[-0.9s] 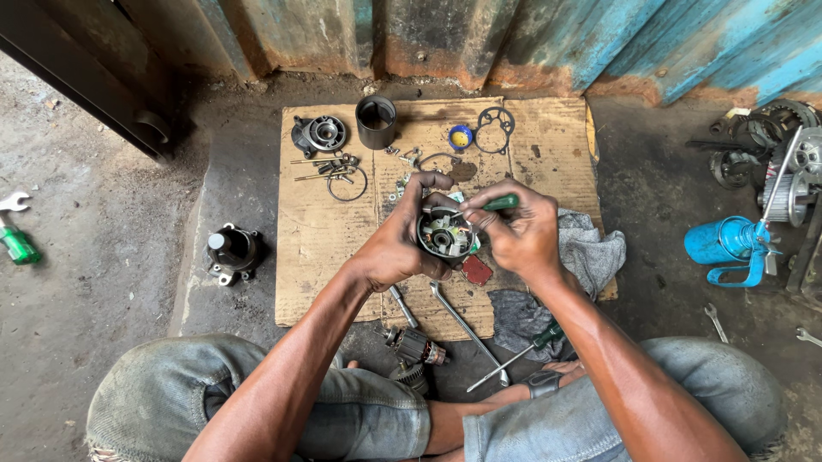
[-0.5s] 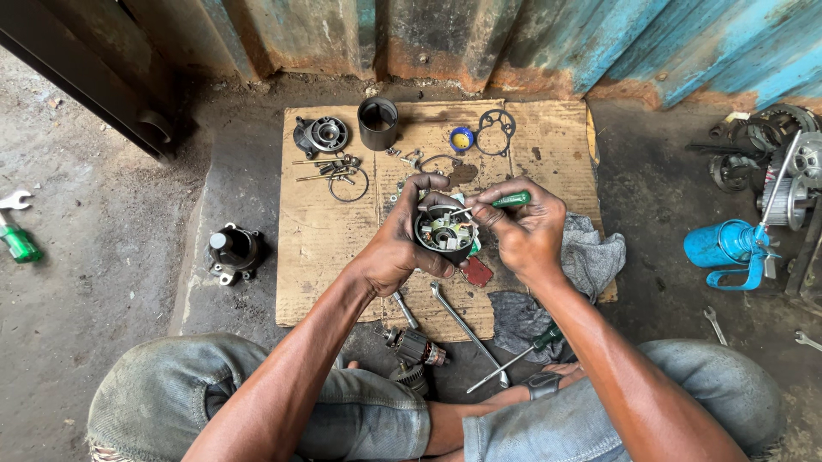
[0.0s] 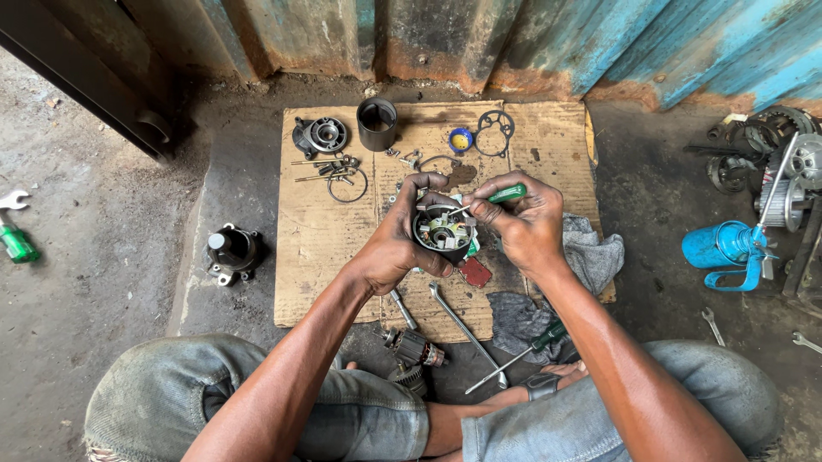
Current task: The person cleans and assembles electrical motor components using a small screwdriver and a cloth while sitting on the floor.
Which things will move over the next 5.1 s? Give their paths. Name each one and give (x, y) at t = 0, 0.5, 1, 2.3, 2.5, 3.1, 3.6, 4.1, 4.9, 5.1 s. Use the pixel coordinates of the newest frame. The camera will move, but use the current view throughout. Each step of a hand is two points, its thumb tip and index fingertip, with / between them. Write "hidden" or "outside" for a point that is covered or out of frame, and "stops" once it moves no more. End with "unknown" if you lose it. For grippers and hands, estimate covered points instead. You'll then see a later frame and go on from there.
round black motor brush housing: (442, 232) (441, 232) (445, 230) (443, 230) (443, 230) (435, 235) (428, 233) (423, 231) (422, 243) (423, 249)
small green-handled screwdriver: (488, 200) (485, 198) (490, 198) (486, 195) (485, 195) (500, 193) (487, 223) (472, 234) (457, 233) (456, 235)
left hand: (445, 273)/(444, 180) (445, 272)/(444, 181) (444, 275)/(447, 184) (445, 269)/(443, 181) (442, 268)/(440, 179) (396, 254)/(431, 189) (402, 225)/(427, 187) (413, 227)/(427, 189) (422, 232)/(428, 201) (421, 239)/(428, 209)
right hand: (473, 204)/(480, 196) (471, 202)/(477, 192) (475, 201)/(483, 188) (473, 198)/(482, 185) (471, 197)/(478, 184) (474, 204)/(469, 199) (457, 236)/(451, 225) (443, 248)/(448, 232) (441, 255)/(452, 227) (441, 259)/(453, 230)

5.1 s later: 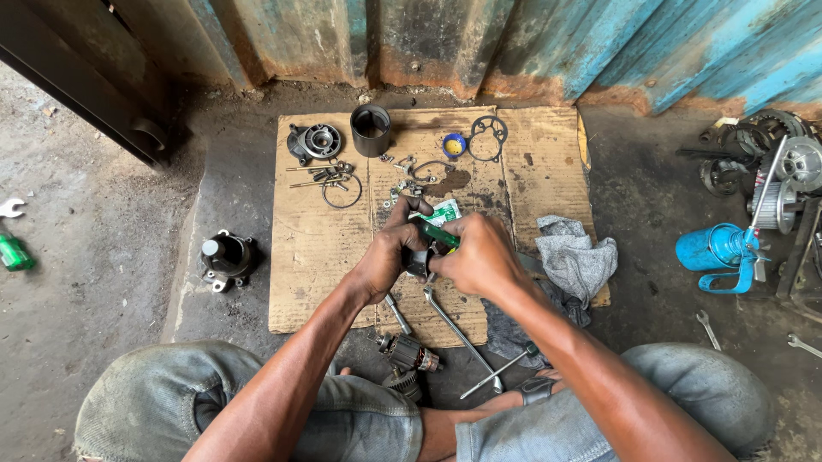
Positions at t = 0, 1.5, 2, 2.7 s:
round black motor brush housing: (419, 254) (404, 226) (407, 228) (412, 228)
left hand: (417, 244)/(424, 214) (385, 185)/(403, 194) (397, 192)/(403, 197) (401, 191)/(408, 198)
right hand: (437, 264)/(449, 235) (413, 267)/(412, 243) (423, 264)/(421, 243) (426, 247)/(422, 231)

